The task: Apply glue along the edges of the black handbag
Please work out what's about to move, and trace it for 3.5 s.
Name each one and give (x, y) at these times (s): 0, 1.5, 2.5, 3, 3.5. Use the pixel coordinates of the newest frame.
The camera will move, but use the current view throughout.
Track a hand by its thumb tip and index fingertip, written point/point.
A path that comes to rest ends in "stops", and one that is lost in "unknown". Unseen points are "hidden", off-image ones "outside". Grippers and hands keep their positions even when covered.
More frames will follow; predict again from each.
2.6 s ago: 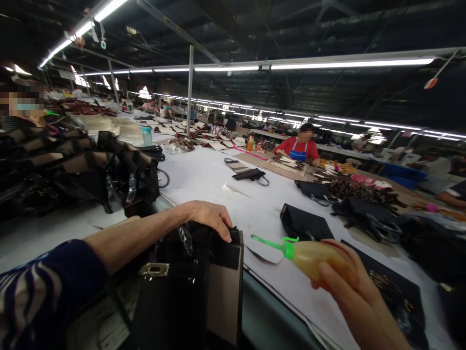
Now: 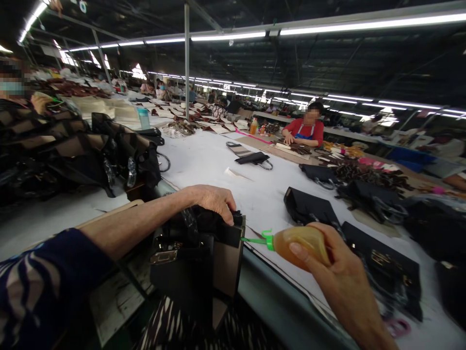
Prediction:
black handbag with tan side panel: (198, 261) (206, 253) (219, 220) (236, 209) (236, 207)
glue bottle with green nozzle: (297, 245) (306, 277) (308, 250) (299, 232) hidden
left hand: (232, 225)/(226, 222) (235, 218)/(228, 217) (246, 192)/(243, 191) (260, 194)/(259, 191) (256, 202)/(258, 197)
right hand: (296, 241)/(305, 231) (306, 273)/(314, 258) (311, 243)/(313, 239) (301, 226)/(302, 227) unknown

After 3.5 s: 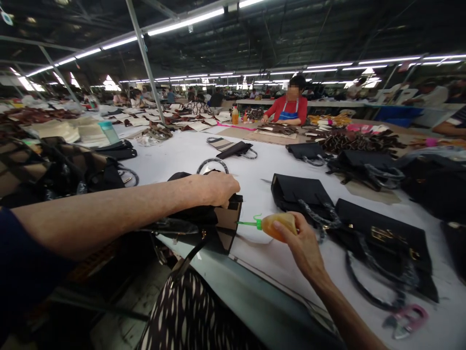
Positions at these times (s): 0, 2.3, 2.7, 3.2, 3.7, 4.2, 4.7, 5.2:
black handbag with tan side panel: (202, 218) (188, 266) (184, 271) (185, 273) (183, 272) (183, 269) stops
glue bottle with green nozzle: hidden (267, 249) (265, 252) (264, 262) (260, 275) (258, 286) (261, 288) (261, 300)
left hand: (226, 206)/(229, 199) (210, 252)/(210, 247) (208, 256)/(209, 250) (208, 256)/(208, 249) (209, 257)/(208, 249) (209, 254)/(208, 246) (207, 254)/(206, 246) (208, 249)/(206, 240)

